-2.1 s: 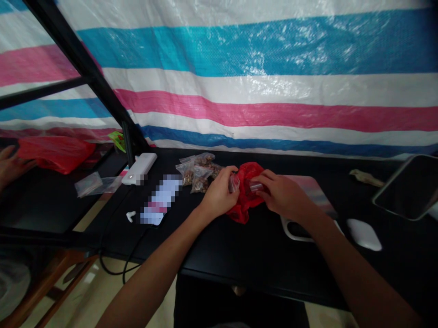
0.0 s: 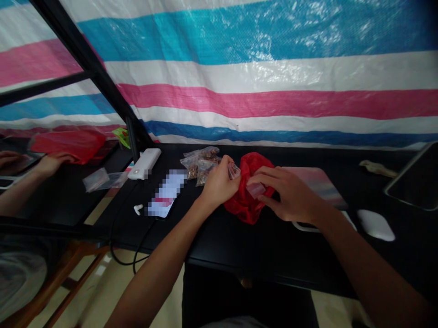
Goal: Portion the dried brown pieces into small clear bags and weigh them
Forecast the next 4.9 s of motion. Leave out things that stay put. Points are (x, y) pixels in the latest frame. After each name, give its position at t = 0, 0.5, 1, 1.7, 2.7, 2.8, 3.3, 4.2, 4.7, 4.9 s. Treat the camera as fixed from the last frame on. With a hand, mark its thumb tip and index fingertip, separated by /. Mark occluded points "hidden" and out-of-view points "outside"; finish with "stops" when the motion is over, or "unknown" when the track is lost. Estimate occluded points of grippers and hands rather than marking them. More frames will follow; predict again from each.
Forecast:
small clear measuring cup: (256, 189) (253, 200) (251, 203) (254, 173) (255, 175) (255, 177) (255, 178) stops
small clear zip bag: (233, 170) (228, 193) (233, 206) (240, 190) (243, 183) (240, 177) (247, 178) (316, 180) stops
left hand: (238, 174)/(236, 168) (236, 190)/(233, 189) (240, 206)/(236, 201) (249, 194)/(249, 192) (247, 164)/(246, 172) (242, 161)/(244, 172) (244, 162)/(246, 175) (241, 167)/(244, 169) (241, 171)/(244, 181) (241, 171)/(244, 183)
right hand: (258, 194)/(248, 188) (260, 204)/(251, 199) (253, 210)/(244, 203) (258, 183)/(255, 169) (250, 188)/(247, 169) (252, 186)/(245, 175) (254, 180)/(249, 175) (361, 183)/(342, 182) (354, 184)/(340, 183) (319, 183)/(324, 166)

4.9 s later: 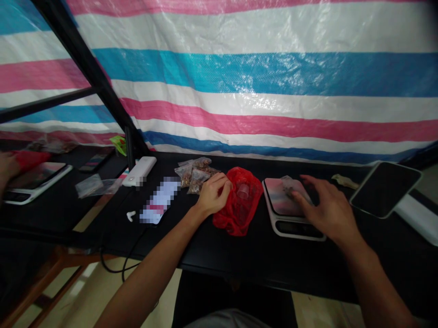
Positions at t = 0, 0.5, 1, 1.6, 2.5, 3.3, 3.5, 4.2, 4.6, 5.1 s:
red plastic bag of dried pieces: (237, 200) (237, 200) (237, 200) (237, 200) (216, 216) (218, 217) (219, 219) (219, 209) (216, 213) (228, 217)
small clear measuring cup: (243, 190) (243, 190) (230, 176) (241, 176) (255, 175) stops
small clear zip bag: (292, 189) (260, 183) (288, 182) (281, 191) (248, 198) (259, 205) (259, 212) (240, 195) (244, 202) (244, 215)
left hand: (229, 181)/(231, 191) (238, 189)/(240, 182) (225, 171)/(230, 170) (257, 171)/(262, 163) (238, 227)/(240, 200) (242, 226)/(243, 202) (241, 227)/(242, 207) (245, 220)/(249, 204) (227, 230)/(232, 219) (224, 228)/(232, 209)
right hand: (294, 192)/(299, 178) (259, 184)/(253, 174) (281, 183)/(277, 171) (275, 188)/(268, 179) (248, 199)/(240, 194) (259, 195)/(251, 192) (260, 200)/(253, 195) (240, 195)/(233, 187) (244, 204)/(238, 195) (257, 217)/(242, 213)

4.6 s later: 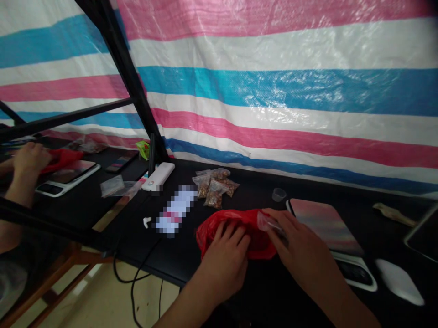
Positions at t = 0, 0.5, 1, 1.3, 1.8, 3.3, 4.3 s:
red plastic bag of dried pieces: (240, 233) (254, 240) (258, 242) (256, 239) (261, 239) (269, 228) (269, 228)
small clear zip bag: (270, 224) (270, 240) (265, 231) (262, 225) (263, 220) (291, 186) (296, 188)
small clear zip bag: hidden hidden hidden hidden hidden (243, 169) (263, 190)
left hand: (248, 254)/(253, 241) (245, 251)/(253, 229) (261, 237)/(263, 218) (261, 233)/(262, 212) (262, 234)/(265, 210) (235, 164)/(239, 171) (265, 200)/(263, 207)
right hand: (269, 226)/(261, 215) (284, 244)/(266, 237) (273, 225)/(258, 225) (274, 229)/(254, 217) (273, 215)/(260, 207) (288, 184)/(281, 179) (263, 195)/(261, 201)

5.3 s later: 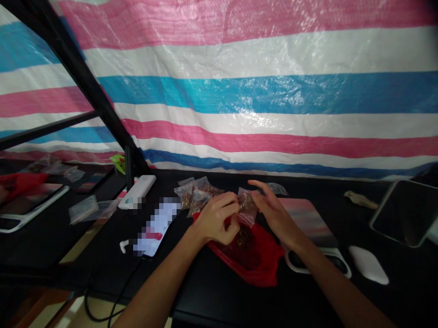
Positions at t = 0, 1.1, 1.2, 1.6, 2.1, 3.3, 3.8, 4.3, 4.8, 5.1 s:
small clear zip bag: (247, 206) (249, 221) (247, 218) (249, 220) (246, 217) (281, 188) stops
small clear zip bag: hidden hidden hidden hidden hidden (203, 183) (241, 193) (243, 200) (241, 206) (242, 207)
left hand: (237, 215)/(233, 219) (243, 242)/(252, 207) (247, 245)/(255, 212) (251, 247)/(259, 230) (242, 233)/(243, 203) (204, 183)/(201, 183) (233, 199)/(239, 197) (241, 197)/(242, 199) (242, 199)/(244, 207) (240, 204)/(242, 211)
right hand: (252, 192)/(248, 182) (241, 225)/(245, 217) (241, 227)/(241, 214) (241, 222)/(239, 212) (251, 204)/(244, 203) (288, 188)/(276, 183) (253, 195)/(248, 187) (244, 200)/(244, 204) (242, 204)/(240, 210) (244, 206)/(244, 212)

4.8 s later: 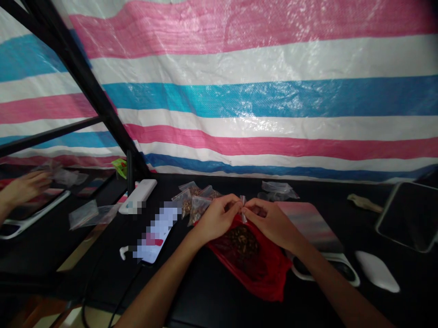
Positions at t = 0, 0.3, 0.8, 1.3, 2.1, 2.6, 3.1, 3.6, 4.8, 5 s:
red plastic bag of dried pieces: (250, 255) (250, 255) (250, 255) (254, 255) (255, 255) (251, 244) (250, 244) (247, 242) (244, 245) (244, 245)
small clear zip bag: (243, 210) (243, 210) (237, 192) (250, 222) (249, 221) (256, 222) (250, 217) (242, 210) (266, 191) (266, 191)
small clear zip bag: (198, 210) (198, 210) (198, 210) (198, 210) (198, 210) (198, 210) (198, 210) (198, 210) (214, 199) (224, 210)
left hand: (244, 202)/(245, 210) (242, 207)/(243, 215) (239, 207)/(239, 214) (220, 238)/(225, 233) (234, 246)/(232, 245) (230, 223)/(236, 209) (249, 234)/(254, 212) (235, 217)/(237, 202) (217, 202)/(220, 202) (229, 214)/(232, 213)
right hand: (243, 207)/(242, 214) (245, 209)/(246, 216) (255, 194)/(249, 188) (246, 220)/(240, 196) (244, 221)/(238, 201) (246, 217)/(250, 214) (246, 216)/(247, 200) (256, 203)/(253, 199) (249, 207)/(244, 203) (237, 215)/(234, 218)

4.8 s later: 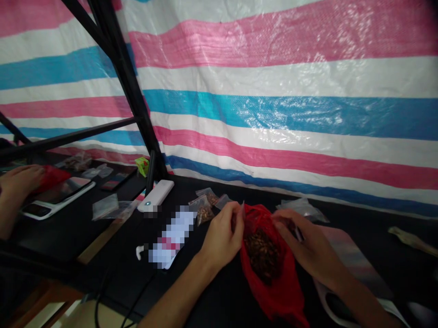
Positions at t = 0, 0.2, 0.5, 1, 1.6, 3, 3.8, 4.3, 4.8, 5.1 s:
red plastic bag of dried pieces: (269, 262) (269, 262) (269, 262) (269, 262) (269, 262) (269, 262) (272, 263) (269, 260) (266, 248) (264, 246)
small clear zip bag: (242, 211) (252, 225) (262, 226) (265, 231) (278, 234) (269, 230) (325, 211) (334, 218) stops
left hand: (240, 215)/(244, 215) (254, 229)/(257, 229) (266, 245)/(268, 240) (258, 232)/(254, 245) (271, 253)/(272, 244) (265, 244)/(268, 219) (248, 225)/(249, 215) (247, 224)/(248, 215) (244, 226)/(253, 225) (229, 213)/(235, 219)
right hand: (276, 224)/(270, 220) (262, 232)/(257, 234) (263, 230)/(259, 238) (269, 236)/(272, 246) (276, 218)/(276, 203) (280, 230)/(275, 221) (345, 209)/(340, 205) (287, 327)/(265, 298) (301, 270)/(296, 285) (305, 270)/(305, 284)

